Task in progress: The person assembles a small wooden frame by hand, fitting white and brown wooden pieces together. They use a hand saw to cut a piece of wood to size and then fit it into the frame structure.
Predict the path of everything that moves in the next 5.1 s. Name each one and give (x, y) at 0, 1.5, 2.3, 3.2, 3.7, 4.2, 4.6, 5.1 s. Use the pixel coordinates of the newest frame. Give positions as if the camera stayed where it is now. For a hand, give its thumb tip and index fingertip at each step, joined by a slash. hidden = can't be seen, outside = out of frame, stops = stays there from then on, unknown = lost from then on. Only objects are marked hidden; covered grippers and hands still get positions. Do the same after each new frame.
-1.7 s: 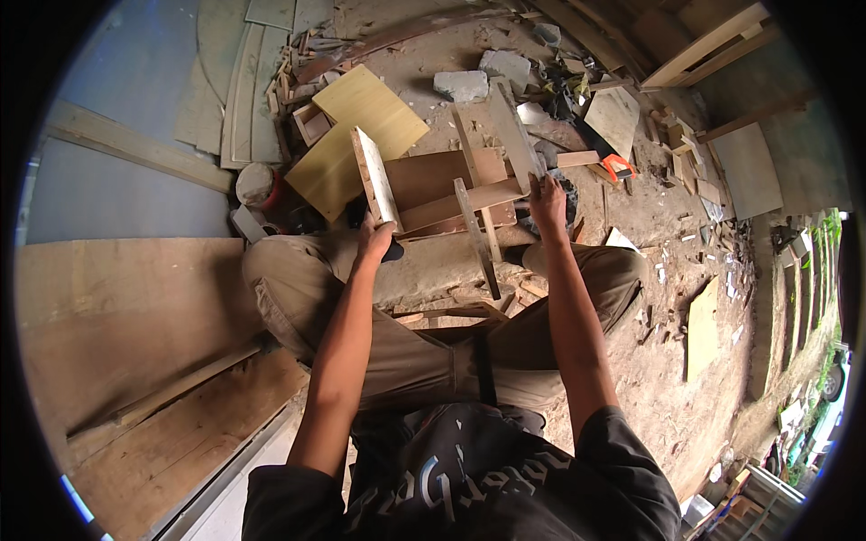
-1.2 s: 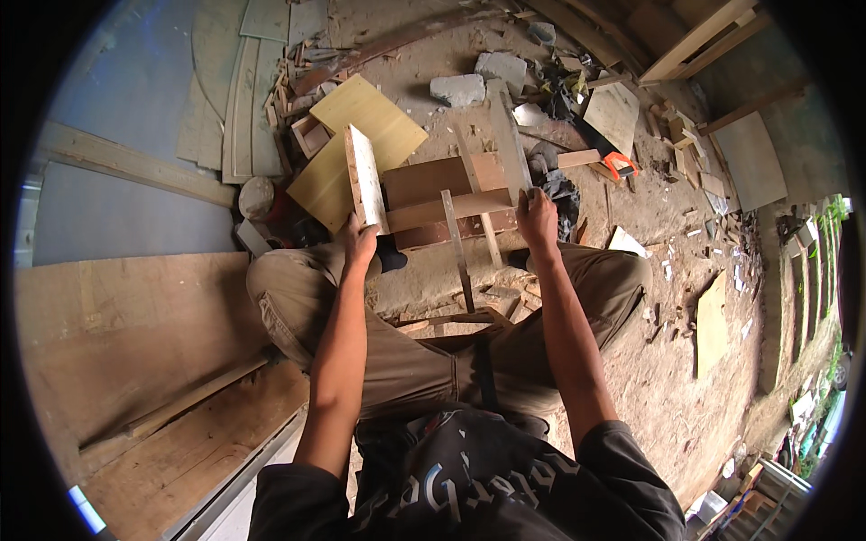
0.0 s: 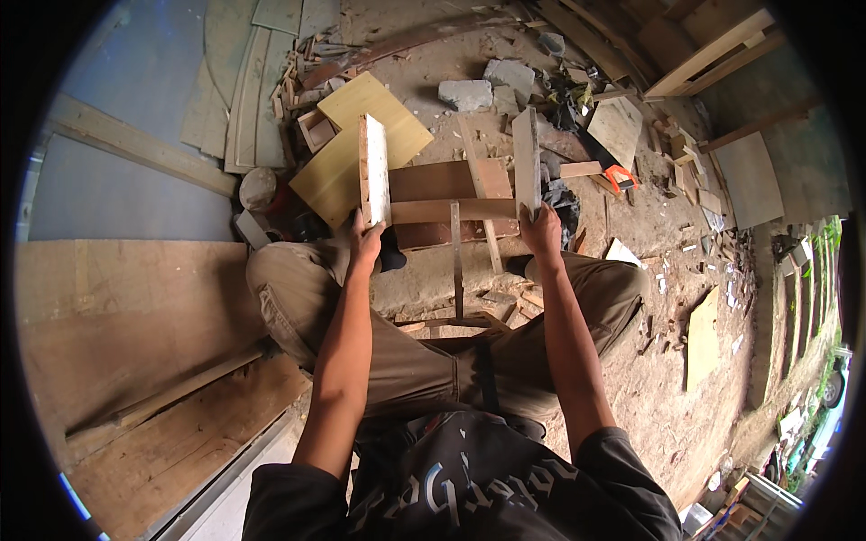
wooden frame with white panels: (453, 211) (454, 208) (455, 208) (452, 208) (462, 211) (441, 211) (460, 208) (457, 191)
long white wooden strip: (480, 189) (480, 189) (480, 189) (480, 189) (480, 189) (486, 178) (516, 186) (578, 201)
left hand: (383, 221)/(363, 205) (348, 206)/(359, 203) (349, 205)/(361, 202) (374, 212)/(361, 205) (369, 227)/(357, 217) (377, 222)/(367, 230) (373, 208)/(364, 219) (364, 199)/(359, 209)
right hand: (524, 206)/(536, 203) (525, 203)/(537, 212) (524, 203)/(537, 212) (519, 201)/(527, 207) (533, 235)/(521, 243) (468, 245)/(478, 241) (507, 250)/(516, 243) (551, 212)/(537, 223)

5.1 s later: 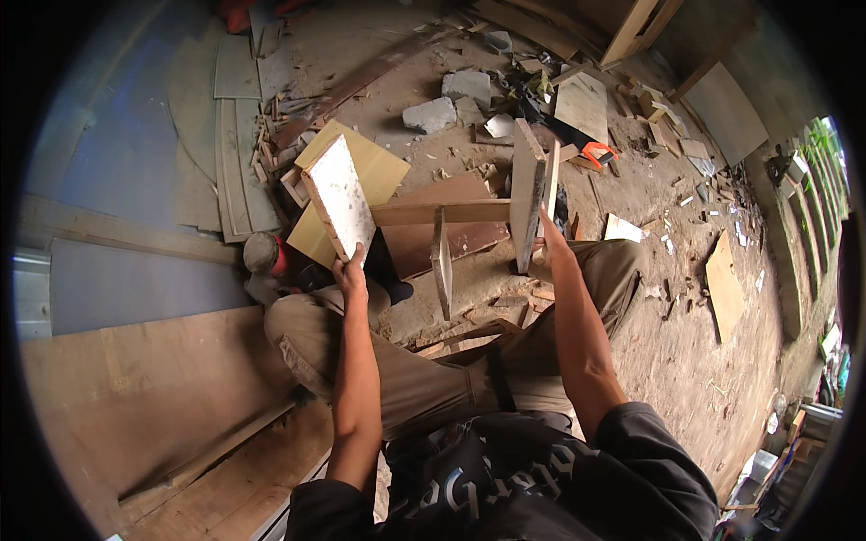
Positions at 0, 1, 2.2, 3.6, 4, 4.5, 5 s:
wooden frame with white panels: (441, 212) (482, 176) (457, 200) (424, 221) (489, 201) (467, 181) (432, 198)
long white wooden strip: (551, 192) (546, 88) (436, 210) (412, 262) (405, 240) (382, 251) (382, 265)
left hand: (356, 241)/(355, 250) (331, 223)/(343, 209) (383, 211)/(388, 214) (404, 240)/(404, 237) (389, 215)/(389, 210) (359, 230)/(359, 228) (364, 246)/(366, 243)
right hand: (535, 209)/(525, 222) (545, 212)/(552, 203) (499, 292)/(513, 272) (435, 248)/(439, 253) (501, 218)/(501, 232) (497, 191)/(500, 200) (451, 178)/(463, 170)

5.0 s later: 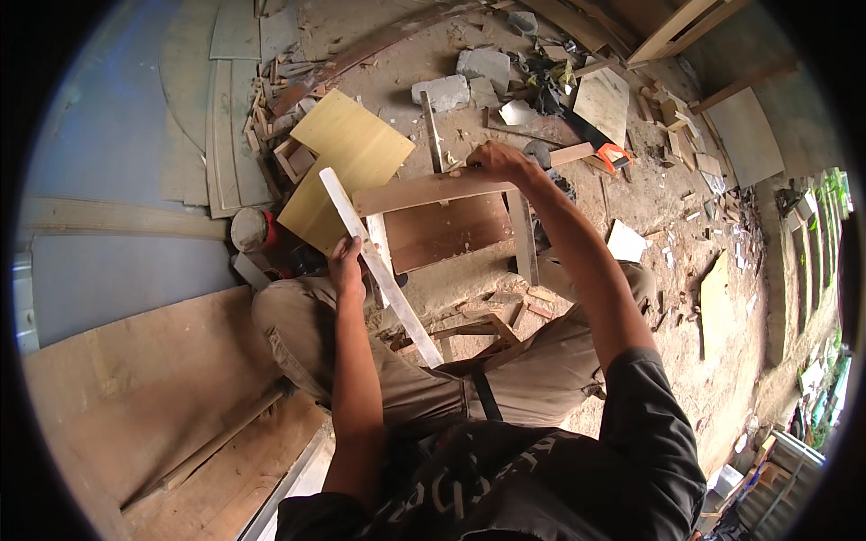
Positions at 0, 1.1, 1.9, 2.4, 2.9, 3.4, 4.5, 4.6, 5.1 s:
wooden frame with white panels: (436, 189) (429, 187) (442, 184) (425, 170) (430, 167) (427, 169) (442, 160) stops
long white wooden strip: (377, 265) (371, 265) (366, 263) (356, 256) (353, 248) (356, 253) (355, 227) (345, 227) (347, 217)
left hand: (359, 239)/(361, 234) (355, 241)/(358, 237) (342, 237)/(351, 237) (376, 242)/(360, 240) (373, 240)/(360, 231) (381, 253)/(358, 233) (369, 227)/(358, 210) (363, 226)/(354, 210) (358, 205)/(348, 208)
right hand: (460, 173)/(473, 164) (456, 149)/(477, 158) (519, 221)/(531, 213) (515, 203)/(524, 204) (509, 203)/(518, 200) (508, 206)/(516, 203) (512, 216)/(517, 215) (508, 218)/(511, 219) (497, 222)/(515, 212)

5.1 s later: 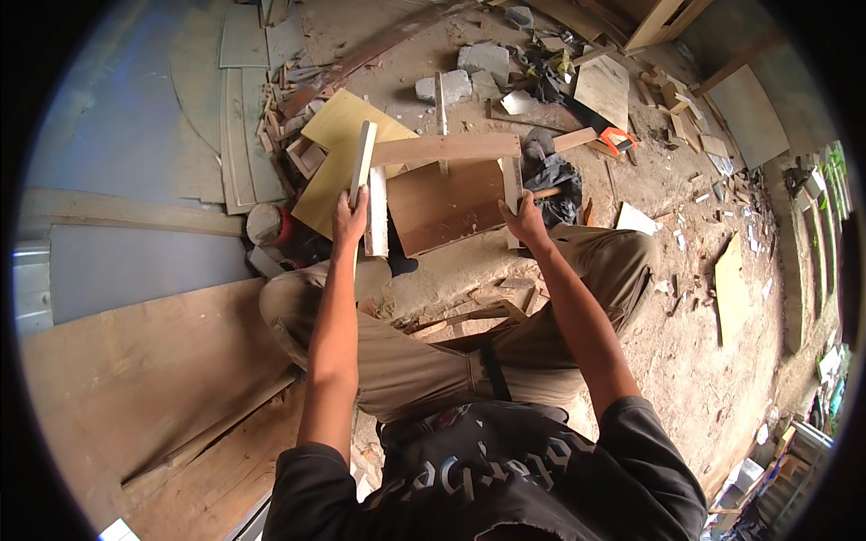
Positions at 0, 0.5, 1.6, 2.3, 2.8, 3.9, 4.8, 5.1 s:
long white wooden strip: (356, 203) (401, 210) (470, 184) (461, 184) (421, 187) stops
left hand: (366, 190)/(357, 195) (364, 185)/(371, 186) (360, 195)/(361, 195) (355, 195)/(356, 195) (326, 203)/(318, 201) (358, 197)/(358, 197) stops
right hand: (501, 202)/(519, 192) (445, 236)/(454, 192) (513, 192)/(510, 175) (556, 176)/(570, 166) (521, 185)/(527, 177) (520, 188)/(524, 186) stops

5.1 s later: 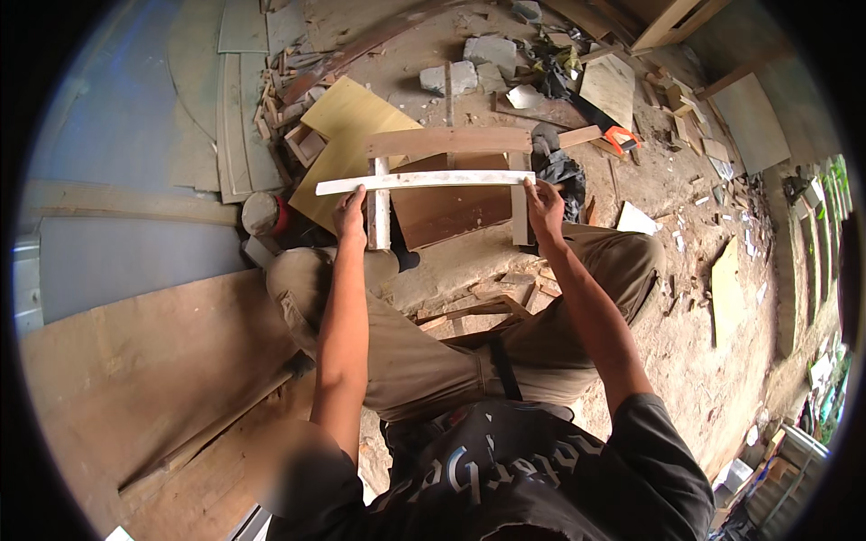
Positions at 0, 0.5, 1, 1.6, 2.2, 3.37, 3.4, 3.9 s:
left hand: (362, 187)/(361, 187) (341, 184)/(322, 179) (360, 192)/(357, 176) (361, 186)/(361, 175) (363, 185)/(363, 182) (364, 192)/(365, 190) (364, 192)/(365, 190) (361, 188)/(362, 183)

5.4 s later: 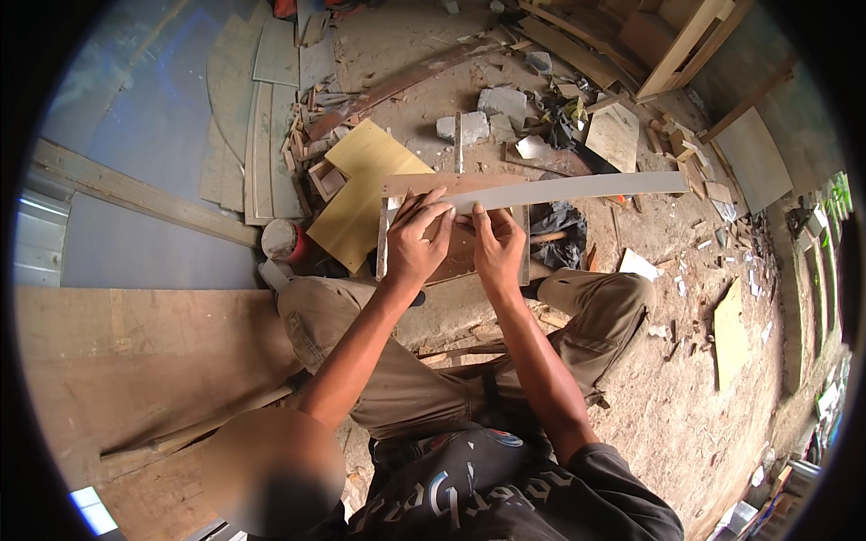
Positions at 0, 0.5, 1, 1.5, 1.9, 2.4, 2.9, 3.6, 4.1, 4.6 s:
long white wooden strip: (548, 191) (559, 202) (529, 185) (505, 160) (536, 155) (515, 153) (524, 163) (529, 160) (502, 158) (445, 228)
hand saw with orange handle: (602, 164) (602, 164) (602, 164) (602, 164) (602, 164) (602, 164) (603, 174) (647, 203) (465, 226) (552, 224)
left hand: (450, 213)/(447, 204) (452, 218)/(444, 203) (431, 241)/(432, 235) (449, 235)/(449, 239) (477, 206)/(473, 211) (467, 189)/(459, 191) (476, 185)/(468, 190) (476, 188)/(469, 187) (429, 195)/(422, 191) (376, 241)/(375, 238)
right hand: (478, 205)/(468, 210) (482, 220)/(474, 218) (456, 240)/(450, 230) (496, 231)/(498, 229) (571, 203)/(568, 211) (601, 205)/(611, 202) (606, 198)/(613, 197) (653, 223)/(645, 238) (494, 293)/(501, 291) (555, 280)/(548, 291)

